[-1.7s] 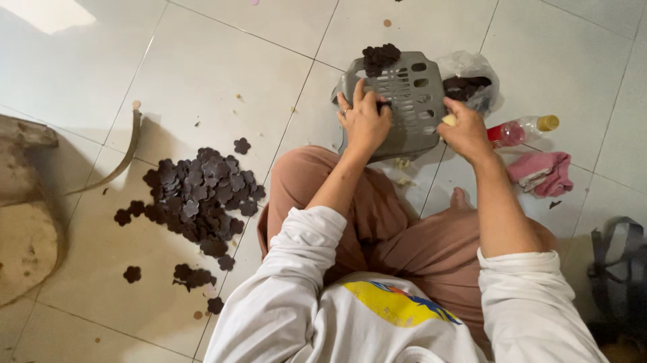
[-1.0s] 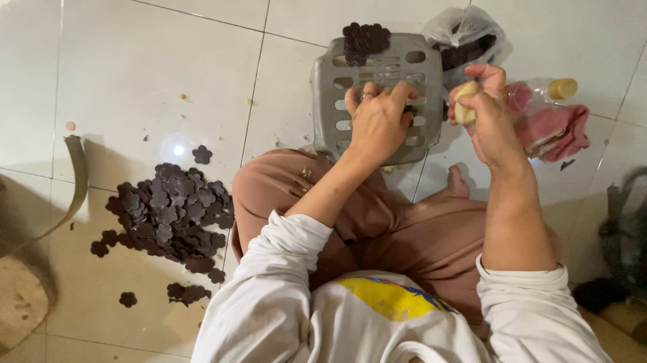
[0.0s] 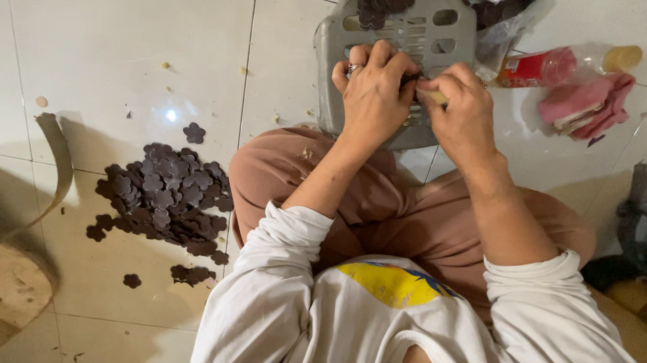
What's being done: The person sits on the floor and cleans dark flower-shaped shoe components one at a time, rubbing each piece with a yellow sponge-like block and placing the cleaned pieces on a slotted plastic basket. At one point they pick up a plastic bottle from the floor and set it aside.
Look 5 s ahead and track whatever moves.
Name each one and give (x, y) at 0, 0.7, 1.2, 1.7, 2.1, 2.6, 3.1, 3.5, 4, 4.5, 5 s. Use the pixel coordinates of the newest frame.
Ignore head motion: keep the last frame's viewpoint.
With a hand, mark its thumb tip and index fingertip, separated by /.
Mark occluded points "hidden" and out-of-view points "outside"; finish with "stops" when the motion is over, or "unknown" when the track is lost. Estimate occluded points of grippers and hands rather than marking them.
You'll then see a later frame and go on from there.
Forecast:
yellow sponge block: (435, 96) (637, 53) (635, 53) outside outside (641, 16) outside (442, 80) (437, 79) (442, 77) (460, 79)
plastic bottle with red label and yellow cap: (568, 66) (568, 66) (564, 68) (644, 24) (631, 28) (568, 56) (566, 64) stops
dark flower-shaped piece: (411, 83) (411, 86) (412, 82) (411, 84) (411, 84) (412, 79) (418, 87) (417, 93) (420, 95) (422, 94) (425, 89)
left hand: (411, 83)/(412, 73) (409, 84)/(408, 73) (409, 82)/(409, 73) (409, 82)/(408, 73) (407, 83)/(407, 74) (410, 77)/(408, 65) (411, 85)/(411, 78) (409, 93)/(409, 85) stops
right hand: (426, 95)/(429, 88) (632, 71)/(645, 54) (581, 60)/outside outside outside (576, 45)/outside (643, 34)/outside (434, 95)/(451, 75) (445, 88)/(447, 79) (443, 93)/(448, 85) (460, 85)/(470, 77)

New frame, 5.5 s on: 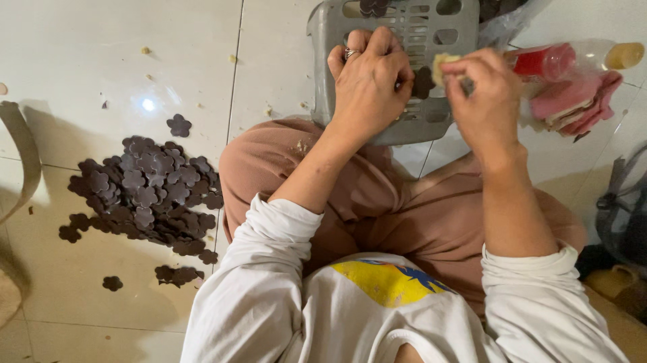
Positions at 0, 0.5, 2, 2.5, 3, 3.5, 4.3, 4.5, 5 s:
yellow sponge block: (446, 69) (455, 73) (490, 62) (500, 52) (428, 72) (425, 63) (440, 64) (444, 65) (451, 61)
left hand: (403, 82)/(402, 83) (403, 83)/(401, 83) (415, 78)/(414, 67) (429, 89)/(423, 89) (408, 70)/(410, 70) (412, 69)/(409, 68) (399, 77)/(414, 32) (399, 82)/(413, 36) (400, 83)/(414, 40)
right hand: (448, 70)/(449, 64) (454, 72)/(452, 64) (483, 64)/(491, 54) (508, 54)/(519, 29) (428, 81)/(429, 71) (428, 76)/(427, 65) (420, 70)/(413, 73) (460, 65)/(445, 62) (466, 63)/(451, 59)

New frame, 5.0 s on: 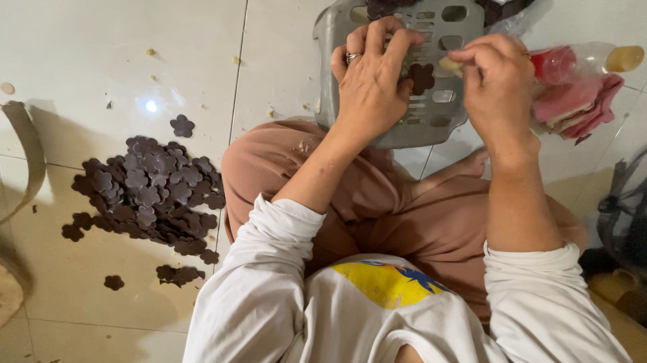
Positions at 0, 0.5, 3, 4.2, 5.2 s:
yellow sponge block: (453, 64) (471, 62) (497, 34) (420, 74) (429, 73)
dark flower-shaped piece: (420, 78) (418, 78) (422, 17) stops
dark flower-shaped piece: hidden hidden (248, 7) (408, 93) (417, 94)
left hand: (402, 85)/(416, 42) (396, 83)/(415, 65) (264, 9)/outside (419, 99)/(413, 73) (413, 95)/(409, 76)
right hand: (467, 65)/(453, 61) (477, 64)/(471, 51) (500, 36)/(508, 14) (432, 71)/(429, 60) (429, 84)/(434, 77)

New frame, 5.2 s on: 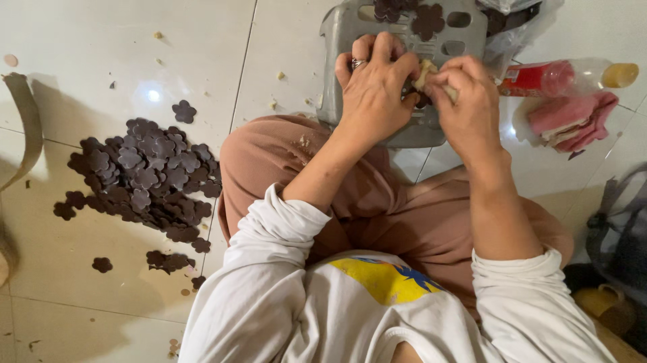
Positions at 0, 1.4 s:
yellow sponge block: (431, 78) (461, 88)
right hand: (431, 89)/(436, 83) (459, 93)/(459, 85)

